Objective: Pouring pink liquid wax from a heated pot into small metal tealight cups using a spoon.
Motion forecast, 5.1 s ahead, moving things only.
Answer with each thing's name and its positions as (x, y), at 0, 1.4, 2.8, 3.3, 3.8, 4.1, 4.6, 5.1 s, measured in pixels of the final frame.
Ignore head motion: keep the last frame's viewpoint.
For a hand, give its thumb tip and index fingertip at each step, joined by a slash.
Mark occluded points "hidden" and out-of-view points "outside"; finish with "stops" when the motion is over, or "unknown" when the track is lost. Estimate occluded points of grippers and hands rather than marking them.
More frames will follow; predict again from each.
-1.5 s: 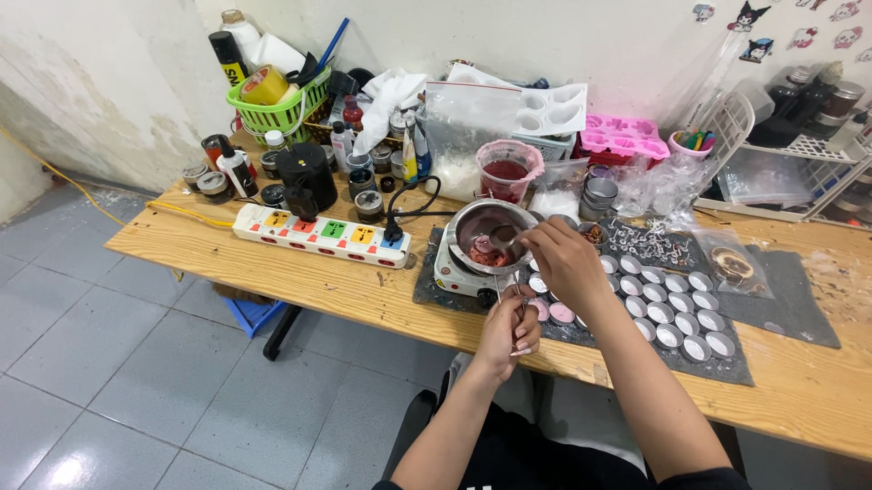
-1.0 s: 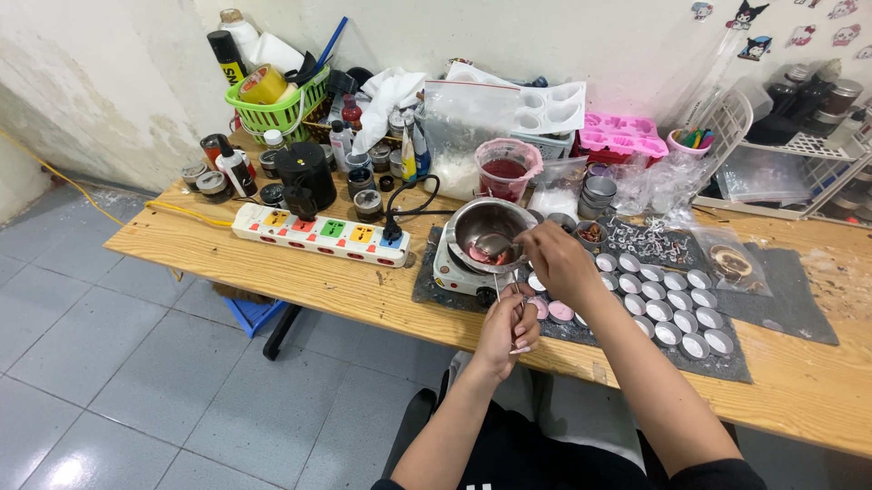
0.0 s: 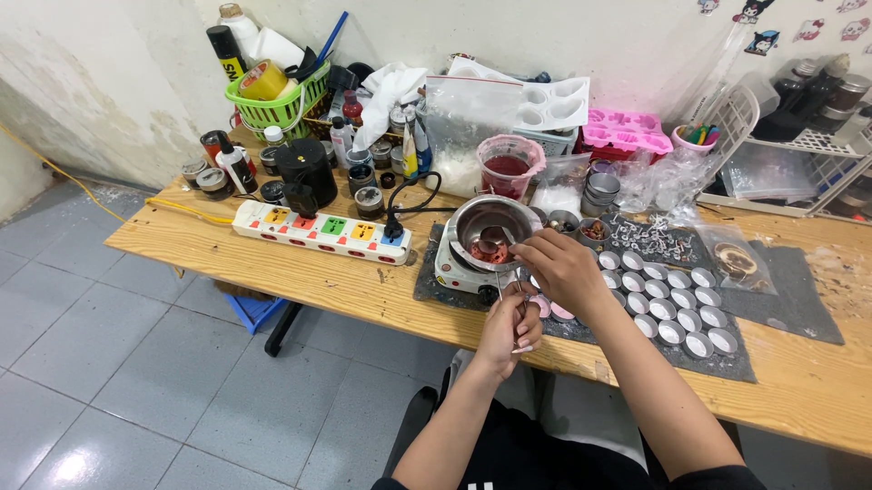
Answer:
metal tweezers: hidden hidden hidden hidden hidden (597, 286) (609, 229) (526, 220)
right hand: (520, 258)/(516, 247) (535, 239)/(531, 230) (531, 248)/(529, 241) (539, 241)/(537, 242) (561, 244)/(567, 229) (600, 277)/(613, 276) (608, 248)/(616, 245) (535, 229)/(526, 218)

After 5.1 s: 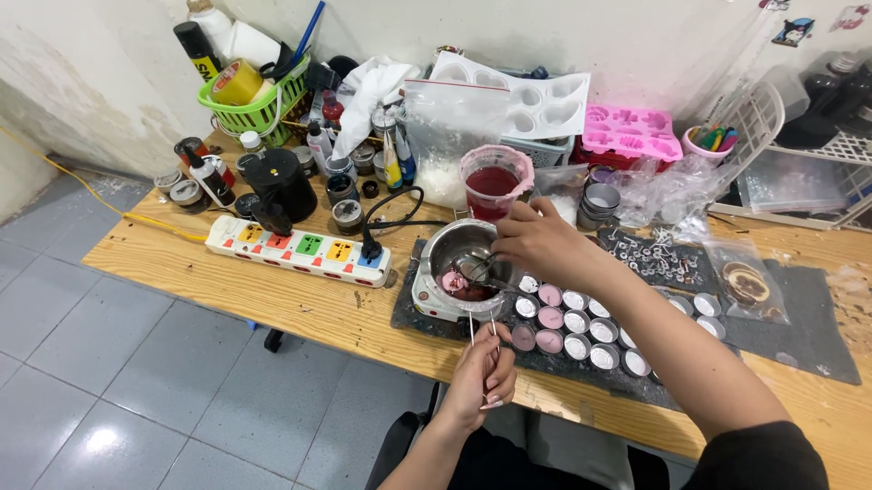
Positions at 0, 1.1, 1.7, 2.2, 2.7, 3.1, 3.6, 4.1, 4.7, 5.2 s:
metal tweezers: (496, 256) (495, 247) (499, 255) (651, 245) (716, 261) (703, 251) (697, 254) (660, 344) (610, 351) (586, 339)
right hand: (506, 267)/(496, 254) (511, 246)/(505, 238) (516, 258)/(509, 245) (664, 257)/(668, 249) (731, 274)/(733, 270) (714, 264)/(717, 262) (708, 267)/(711, 261) (654, 344)/(664, 330) (592, 345)/(602, 338) (584, 338)/(588, 331)

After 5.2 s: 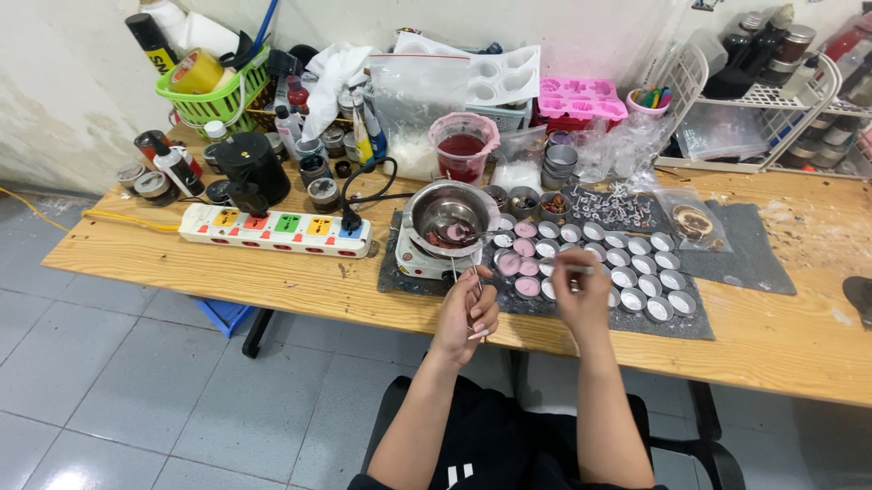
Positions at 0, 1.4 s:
pink wax tealight: (508, 264) (440, 223)

